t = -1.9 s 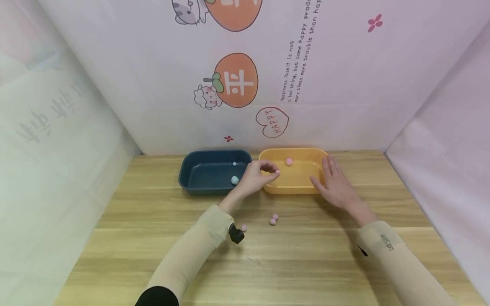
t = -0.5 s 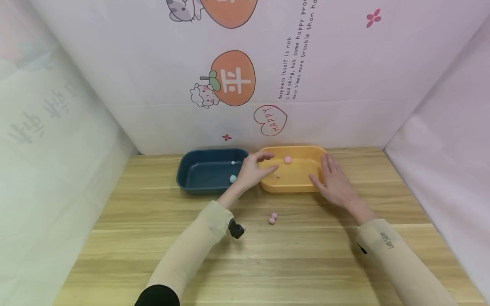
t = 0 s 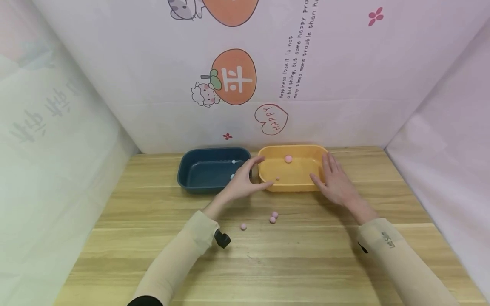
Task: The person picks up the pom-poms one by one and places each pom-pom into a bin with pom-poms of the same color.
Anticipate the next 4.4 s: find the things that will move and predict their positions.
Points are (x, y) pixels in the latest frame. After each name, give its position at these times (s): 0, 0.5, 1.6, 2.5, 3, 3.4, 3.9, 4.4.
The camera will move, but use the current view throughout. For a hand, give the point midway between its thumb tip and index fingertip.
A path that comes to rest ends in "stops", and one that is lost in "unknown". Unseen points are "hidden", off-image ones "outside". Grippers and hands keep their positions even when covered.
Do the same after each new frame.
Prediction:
pink pom-pom: (243, 226) (243, 226) (243, 226) (243, 225) (244, 225) (246, 224) (252, 220) (258, 212)
left hand: (272, 170) (264, 182) (249, 217) (251, 226) (251, 226) (253, 225) (259, 221) (265, 214)

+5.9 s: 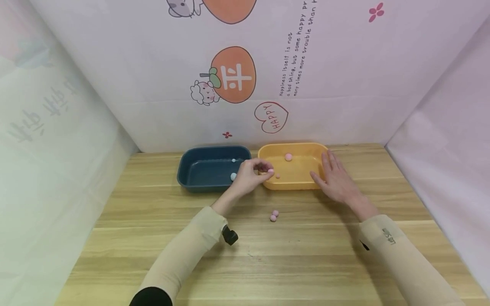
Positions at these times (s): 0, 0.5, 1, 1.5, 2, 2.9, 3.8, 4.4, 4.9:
left hand: (278, 171) (281, 163) (281, 163) (277, 168) (275, 177) (270, 193) (272, 212) (274, 214) (279, 216)

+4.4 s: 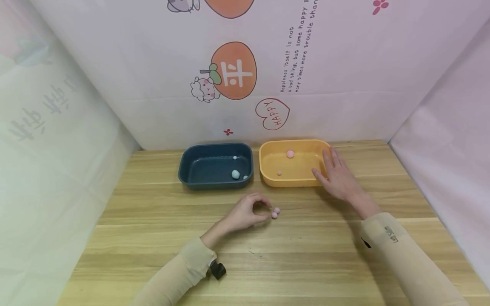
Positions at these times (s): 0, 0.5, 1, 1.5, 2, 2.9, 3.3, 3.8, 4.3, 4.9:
pink pom-pom: (274, 215) (274, 214) (275, 214) (271, 214) (267, 213) (265, 199) (270, 193) (275, 184) (278, 175) (281, 166)
left hand: (276, 212) (281, 213) (280, 214) (277, 214) (274, 214) (272, 199) (276, 194) (281, 185) (284, 176) (287, 167)

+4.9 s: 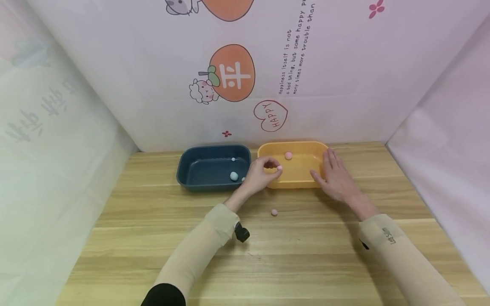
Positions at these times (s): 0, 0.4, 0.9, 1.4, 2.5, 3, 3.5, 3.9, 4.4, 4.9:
pink pom-pom: (279, 167) (286, 162) (283, 158) hidden (265, 169) stops
left hand: (285, 169) (291, 163) (288, 159) (283, 161) (276, 188) (270, 200) (270, 207) (272, 208) (280, 209) (280, 209)

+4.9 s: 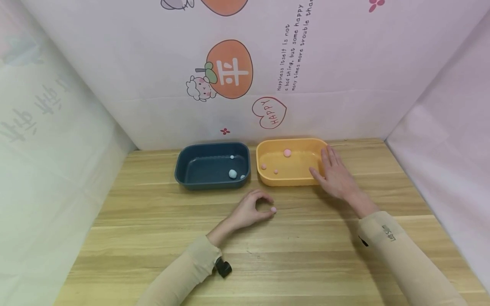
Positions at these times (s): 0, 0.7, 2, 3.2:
pink pom-pom: (273, 209) (272, 208) (266, 197) (274, 179)
left hand: (279, 207) (279, 208) (273, 198) (280, 179)

